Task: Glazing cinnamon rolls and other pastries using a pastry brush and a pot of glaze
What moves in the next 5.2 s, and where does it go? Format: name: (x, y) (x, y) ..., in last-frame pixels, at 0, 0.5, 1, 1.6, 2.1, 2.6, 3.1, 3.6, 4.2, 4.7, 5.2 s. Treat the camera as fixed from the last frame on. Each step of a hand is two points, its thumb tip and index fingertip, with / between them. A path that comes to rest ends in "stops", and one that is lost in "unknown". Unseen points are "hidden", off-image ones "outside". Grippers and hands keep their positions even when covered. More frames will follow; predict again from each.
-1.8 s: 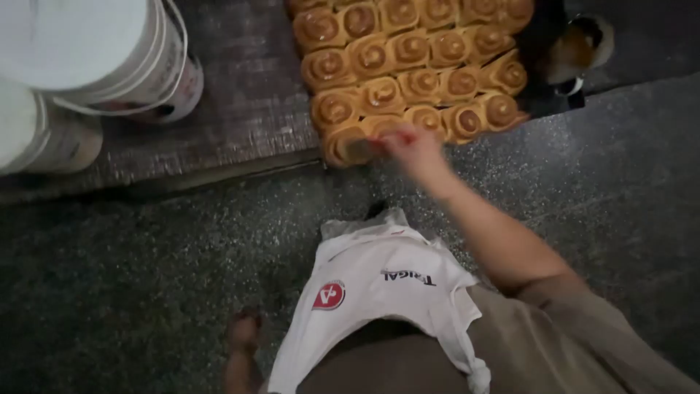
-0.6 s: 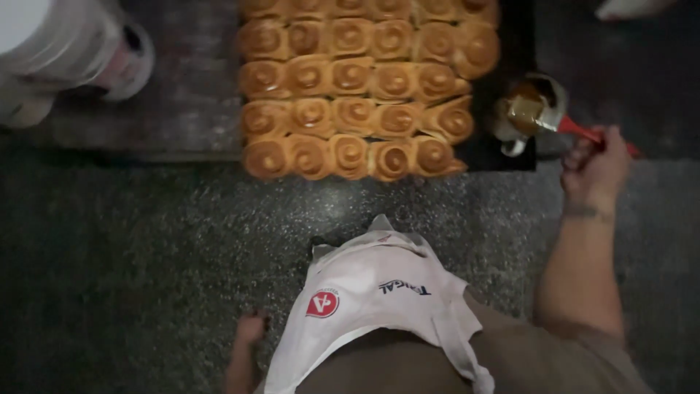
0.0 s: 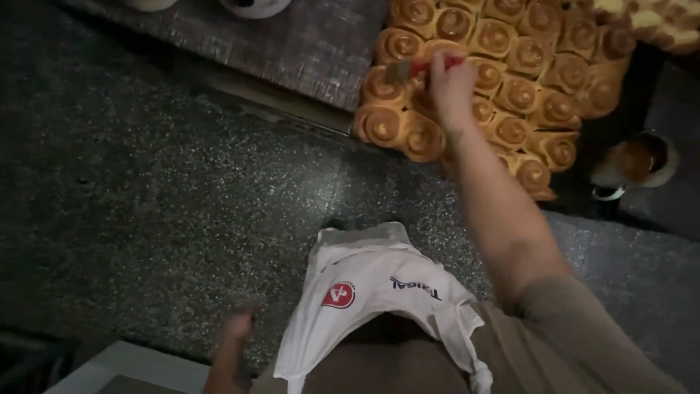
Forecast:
red-handled pastry brush: (423, 68) (395, 101) (379, 127) (569, 179) (442, 160) (514, 192) (578, 220) (665, 170) (669, 77) (604, 72) (667, 86)
left hand: (256, 302)/(256, 326) (244, 294)/(250, 299) (248, 295)/(250, 294) (252, 302)/(247, 304) (246, 283)/(249, 270) (241, 285)/(238, 301) (253, 246)/(254, 263) (298, 227)/(297, 240) (294, 257)/(296, 259) (288, 211)/(287, 203) (300, 201)/(298, 217)
right hand: (438, 53)/(440, 76) (403, 83)/(411, 98) (375, 119)/(378, 122) (592, 172)/(592, 175) (453, 151)/(448, 166) (452, 137)/(451, 144) (598, 221)/(593, 224) (677, 169)/(677, 169) (694, 73)/(685, 80) (629, 61)/(623, 70) (697, 71)/(696, 82)

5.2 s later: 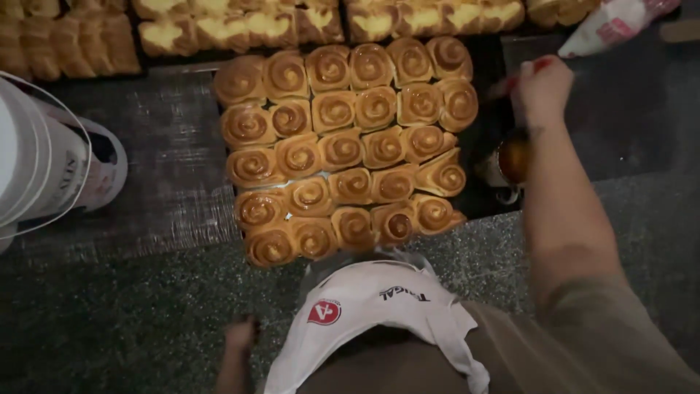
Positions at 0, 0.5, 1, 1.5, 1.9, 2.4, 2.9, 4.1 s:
red-handled pastry brush: (512, 80) (506, 100) (577, 150) (546, 184) (469, 180) (441, 152) (456, 137) (540, 163)
left hand: (254, 314)/(261, 328) (258, 332)/(256, 310) (255, 326)/(255, 323) (246, 314)/(253, 306) (247, 317)/(250, 321) (245, 316)/(250, 329) (243, 317)/(246, 323) (261, 321)/(264, 340)
right hand: (528, 60)/(533, 67) (522, 76)/(531, 97) (605, 142)/(599, 142) (573, 179)/(563, 187) (462, 175)/(461, 183) (439, 152)/(447, 158) (468, 122)/(471, 129) (553, 153)/(554, 156)

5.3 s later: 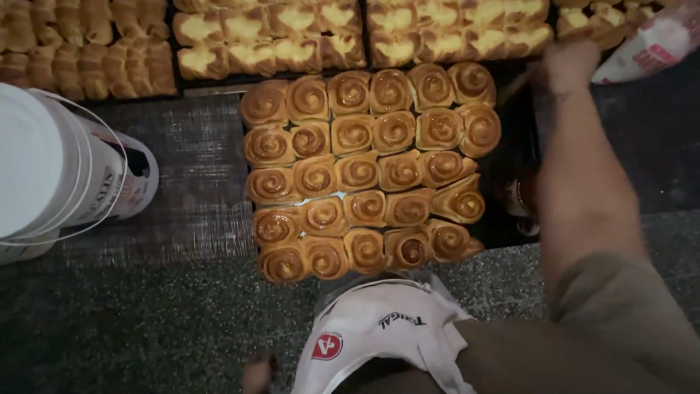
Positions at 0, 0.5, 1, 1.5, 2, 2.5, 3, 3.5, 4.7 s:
red-handled pastry brush: (529, 77) (507, 73) (547, 70) (448, 53) (456, 125) (477, 229) (560, 195) (587, 208) (210, 104)
left hand: (267, 346)/(273, 358) (268, 348)/(274, 355) (266, 347)/(274, 355) (266, 343)/(271, 348) (261, 349)/(266, 361) (248, 326)/(250, 341) (267, 343)/(261, 336) (269, 366)/(268, 347) (210, 384)/(218, 380)
right hand: (557, 60)/(556, 73) (523, 58)/(522, 66) (556, 47)/(564, 47) (447, 20)/(465, 42) (467, 109)/(469, 111) (493, 229)/(492, 230) (554, 194)/(553, 193) (624, 200)/(613, 211) (211, 88)/(211, 99)

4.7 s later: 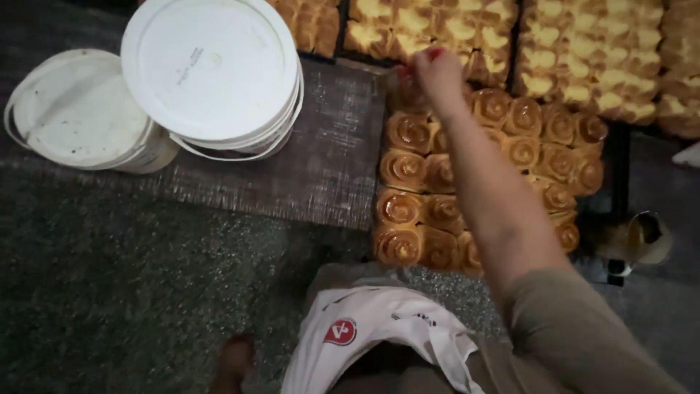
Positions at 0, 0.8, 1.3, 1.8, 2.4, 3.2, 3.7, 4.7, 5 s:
red-handled pastry brush: (407, 72) (459, 68) (489, 65) (537, 114) (536, 210) (677, 253) (620, 168) (469, 215) (591, 273)
left hand: (247, 351)/(252, 348) (248, 331)/(251, 336) (250, 342)/(253, 329) (248, 340)/(252, 326) (269, 303)/(263, 303) (321, 310)/(312, 315) (292, 343)/(295, 337) (258, 322)/(259, 319) (262, 315)/(261, 303)
right hand: (417, 58)/(411, 69) (507, 102)/(507, 112) (490, 58)/(485, 63) (549, 116)/(551, 109) (546, 206)/(539, 212) (693, 250)/(680, 254) (628, 171)/(619, 174) (479, 217)/(472, 221) (586, 264)/(586, 272)

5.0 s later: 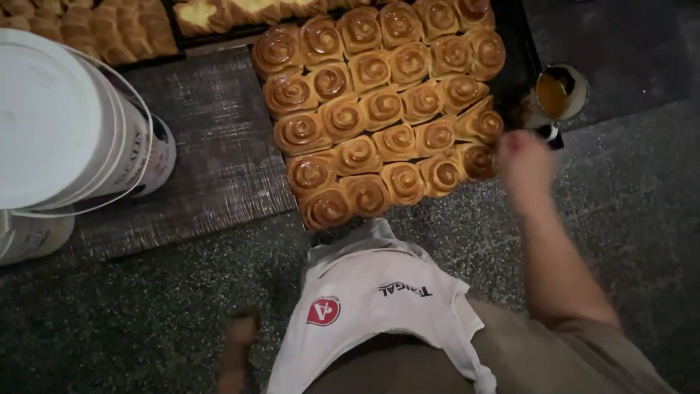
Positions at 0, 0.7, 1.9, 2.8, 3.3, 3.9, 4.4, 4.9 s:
red-handled pastry brush: (505, 148) (562, 169) (333, 210) (322, 248) (525, 52) outside (307, 7) (275, 193)
left hand: (258, 316)/(252, 307) (249, 303)/(251, 320) (261, 352)/(261, 355) (237, 338)/(239, 340) unknown
right hand: (497, 142)/(502, 150) (576, 170)/(571, 171) (338, 222)/(341, 218) (332, 253)/(330, 253) (526, 38)/(530, 45) outside (306, 4)/(322, 19) (291, 196)/(274, 198)

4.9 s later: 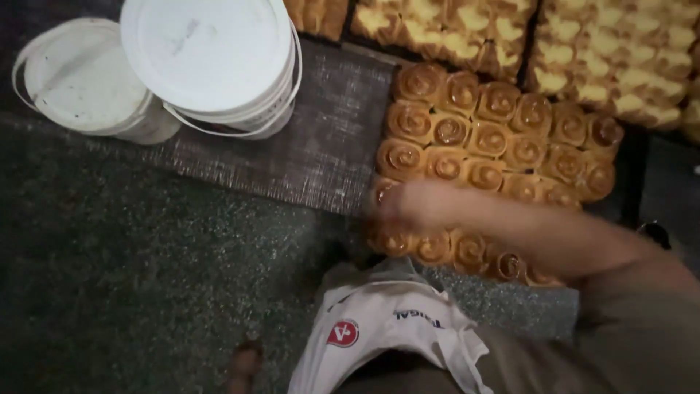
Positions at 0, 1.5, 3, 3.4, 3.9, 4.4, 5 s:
red-handled pastry brush: (377, 208) (673, 254) (508, 57) (683, 132) (669, 148) (618, 201) (601, 318)
left hand: (262, 350)/(264, 346) (317, 288)/(307, 292) (288, 296)/(284, 304) (290, 303)/(292, 313) (291, 288)/(291, 284) (288, 302)/(282, 310) (280, 294)/(281, 277)
right hand: (390, 218)/(373, 211) (680, 252)/(675, 252) (513, 53)/(510, 61) (693, 120)/(694, 124) (681, 148)/(673, 149) (615, 197)/(615, 203) (609, 322)/(604, 317)

